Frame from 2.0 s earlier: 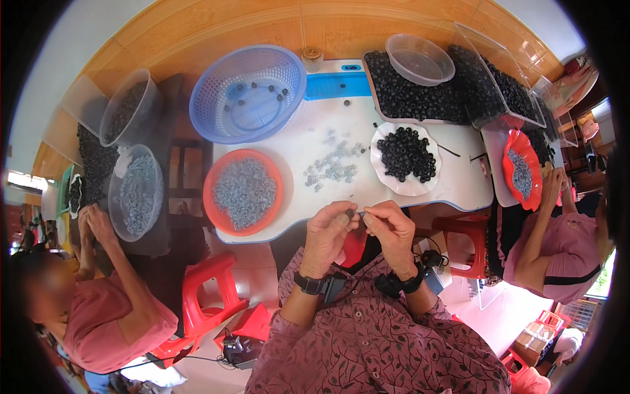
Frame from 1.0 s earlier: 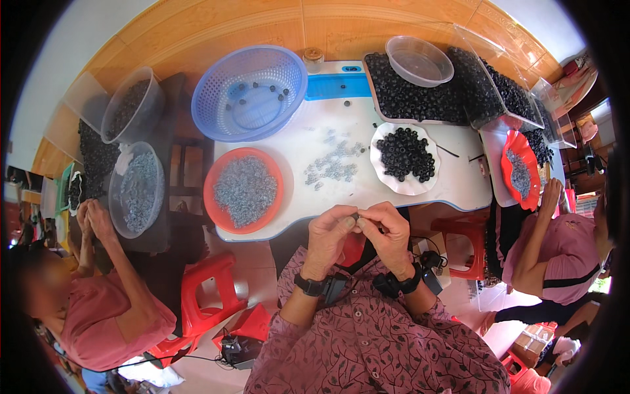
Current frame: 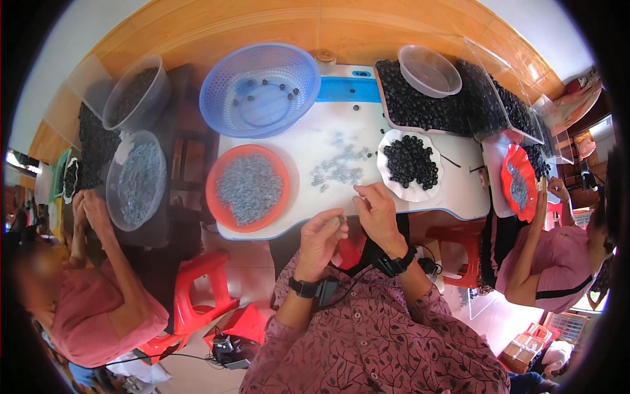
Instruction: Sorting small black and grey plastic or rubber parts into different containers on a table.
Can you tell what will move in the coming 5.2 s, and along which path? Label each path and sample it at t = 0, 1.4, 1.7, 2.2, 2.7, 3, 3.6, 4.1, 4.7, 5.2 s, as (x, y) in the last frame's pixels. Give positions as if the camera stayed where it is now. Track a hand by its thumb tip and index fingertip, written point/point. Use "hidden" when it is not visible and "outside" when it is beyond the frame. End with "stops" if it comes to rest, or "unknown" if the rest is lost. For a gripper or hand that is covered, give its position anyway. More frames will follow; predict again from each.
small black round cap: (342, 219) (333, 218) (336, 218) (335, 219) (337, 220) (338, 220) (349, 217) (354, 219) stops
left hand: (335, 222)/(340, 210) (327, 220)/(334, 208) (329, 220)/(335, 210) (329, 221)/(335, 210) (330, 221)/(337, 211) (331, 221)/(337, 211) (341, 218)/(349, 209) (347, 221)/(355, 211) (345, 222)/(353, 211) (345, 222)/(351, 215)
right hand: (358, 199)/(358, 191) (358, 193)/(358, 185) (363, 194)/(363, 187) (369, 195)/(370, 189) (397, 180)/(395, 176) (395, 177)/(395, 176) (374, 209)/(370, 201) (365, 217)/(364, 212) (362, 216)/(360, 210) (361, 221)/(357, 212)

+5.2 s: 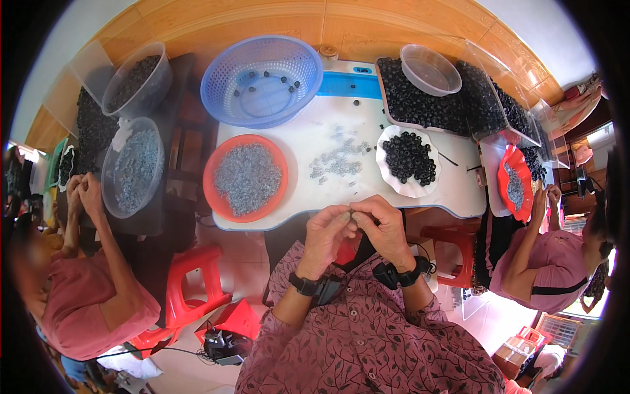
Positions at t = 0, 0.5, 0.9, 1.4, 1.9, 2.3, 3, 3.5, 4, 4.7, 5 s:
left hand: (343, 215)/(349, 209) (344, 216)/(350, 210) (338, 213)/(347, 204) (340, 214)/(348, 206) (341, 213)/(349, 205) (341, 215)/(349, 208) (347, 220)/(349, 214) (332, 216)/(340, 209) (304, 173)/(314, 168) (332, 167)/(331, 165) (349, 188)/(345, 181)
right hand: (359, 214)/(355, 205) (358, 216)/(355, 207) (361, 215)/(359, 208) (358, 217)/(356, 209) (359, 216)/(358, 209) (359, 217)/(358, 211) (354, 224)/(352, 220) (361, 217)/(358, 210) (361, 216)/(360, 209) stops

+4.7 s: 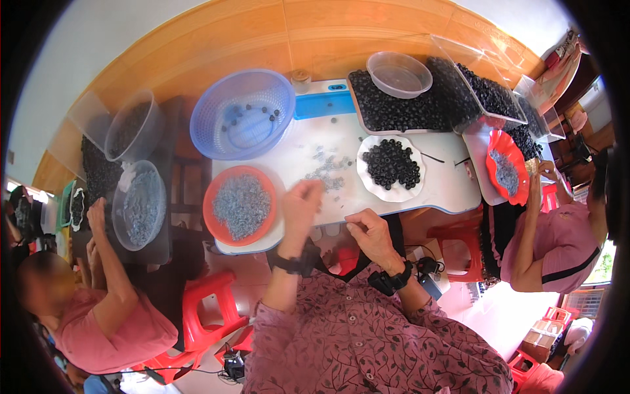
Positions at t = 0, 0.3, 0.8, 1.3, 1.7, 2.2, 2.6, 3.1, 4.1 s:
small translucent grey insert: (336, 199) (338, 199) (339, 213) (333, 218) (333, 220) (346, 219) (345, 218) (342, 216) (335, 217)
left hand: (316, 186)/(316, 183) (337, 203)/(333, 196) (328, 209)/(335, 211) (329, 217)/(335, 221) (329, 218)/(334, 229) (341, 222)/(344, 216) (340, 217)/(342, 217) (336, 215)/(344, 219) (329, 212)/(336, 216)

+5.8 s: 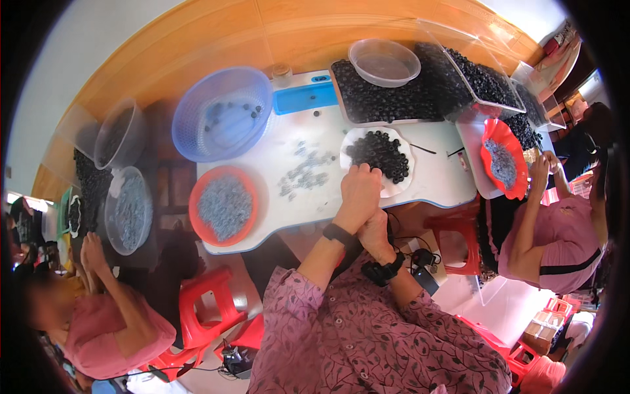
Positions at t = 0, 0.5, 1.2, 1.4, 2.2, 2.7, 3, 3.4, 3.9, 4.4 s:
small translucent grey insert: hidden hidden (348, 206) (347, 208) (329, 222) (327, 222) (327, 223) (325, 224) (324, 228) hidden
small black round cap: hidden hidden (323, 217) (318, 219) (317, 224) (317, 224) (315, 224) (318, 225) (321, 229) (324, 234)
left hand: (379, 187)/(374, 180) (361, 194)/(365, 183) (317, 221)/(323, 208) (309, 221)/(318, 210) (308, 229)/(313, 218) (309, 231)/(313, 217) (307, 230)/(312, 216) (310, 230)/(313, 219) (315, 231)/(318, 222) (318, 237)/(323, 227)
right hand: (349, 213)/(350, 207) (350, 210)/(352, 203) (351, 210)/(354, 205) (349, 211)/(351, 208) (336, 225)/(335, 220) (336, 226)/(334, 221) (336, 226)/(334, 221) (333, 229)/(331, 222) (330, 231)/(327, 226) (329, 239)/(331, 234)

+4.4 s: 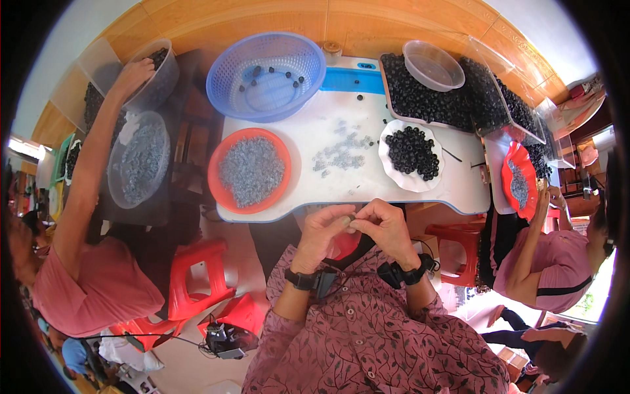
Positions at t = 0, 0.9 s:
small black round cap: (351, 217) (340, 210)
left hand: (345, 219)/(351, 210) (333, 213)/(340, 204)
right hand: (356, 222)/(359, 218) (357, 200)/(358, 197)

